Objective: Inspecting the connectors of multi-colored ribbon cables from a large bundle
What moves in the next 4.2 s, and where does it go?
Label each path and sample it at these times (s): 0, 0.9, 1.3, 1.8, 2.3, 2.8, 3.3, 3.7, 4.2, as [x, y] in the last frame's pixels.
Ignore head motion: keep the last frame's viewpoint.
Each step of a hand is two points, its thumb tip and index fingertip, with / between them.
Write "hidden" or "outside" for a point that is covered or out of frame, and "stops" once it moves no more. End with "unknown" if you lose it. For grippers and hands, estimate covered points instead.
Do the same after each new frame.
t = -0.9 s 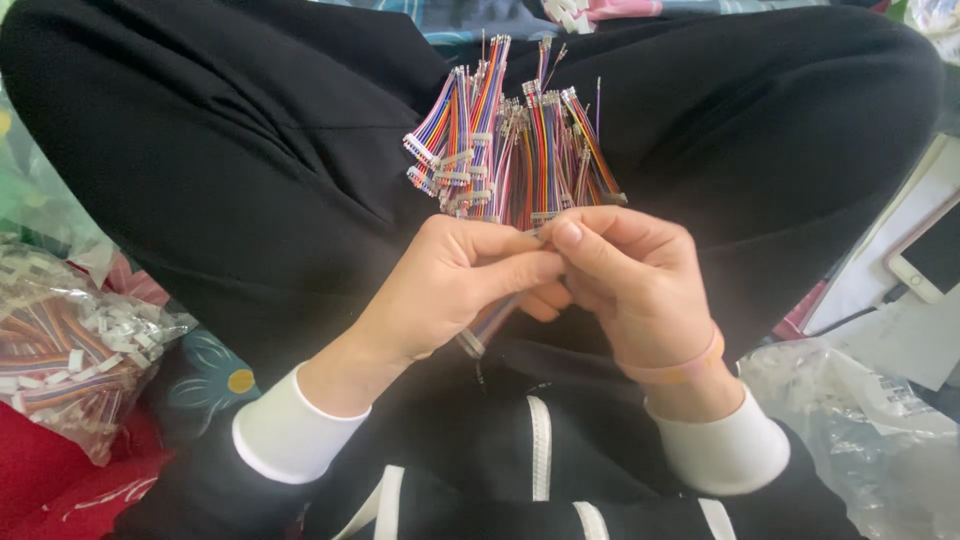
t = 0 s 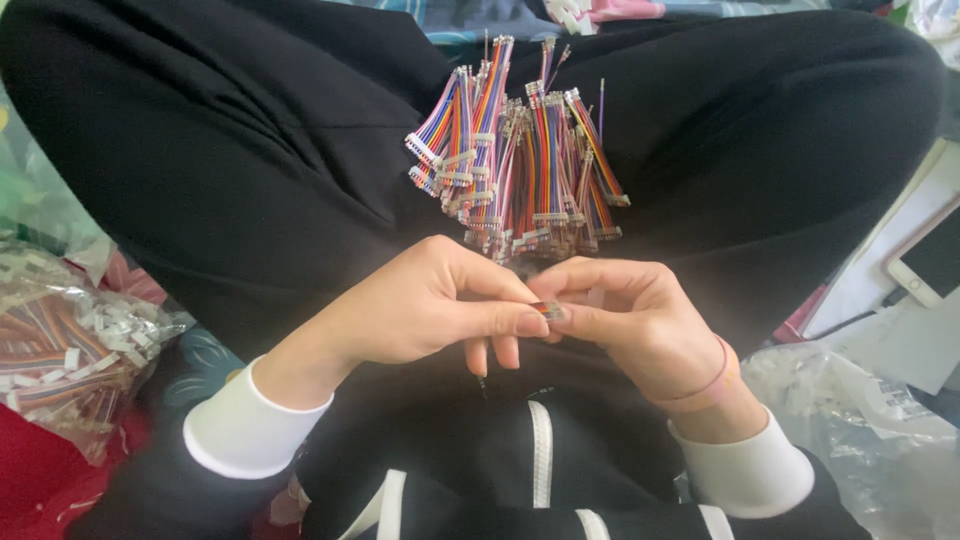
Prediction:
multi-colored ribbon cable with white connector: [537, 312] [538, 306] [539, 303] [537, 308] [540, 305] [541, 305] [541, 304] [541, 300] [546, 295]
left hand: [536, 323]/[548, 333] [533, 318]/[524, 337] [533, 319]/[528, 334] [532, 325]/[531, 337] [534, 319]/[527, 331] [539, 322]/[524, 334] [531, 322]/[520, 337] [533, 314]/[523, 328] [538, 309]/[525, 322]
right hand: [555, 313]/[534, 291] [575, 301]/[552, 287] [573, 296]/[550, 283] [578, 299]/[556, 285] [580, 293]/[561, 283] [580, 293]/[561, 282] [572, 307]/[556, 290] stops

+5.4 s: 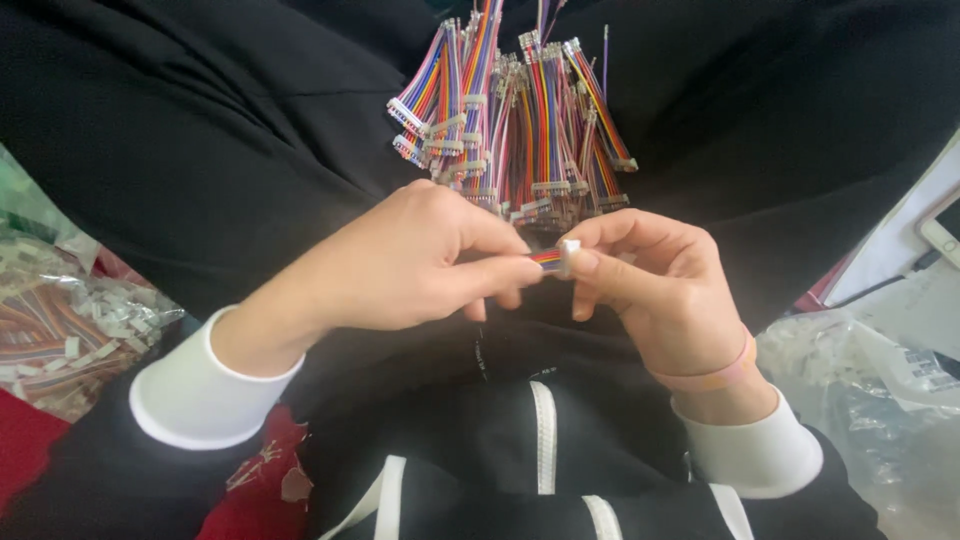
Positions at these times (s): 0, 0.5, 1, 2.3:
multi-colored ribbon cable with white connector: [543, 262] [539, 258] [539, 255] [510, 275]
left hand: [527, 279]/[513, 303] [532, 258]/[513, 298] [529, 255]/[513, 278] [515, 255]/[517, 246]
right hand: [582, 260]/[573, 245] [557, 264]/[554, 250] [553, 270]/[551, 254] [602, 209]/[576, 206]

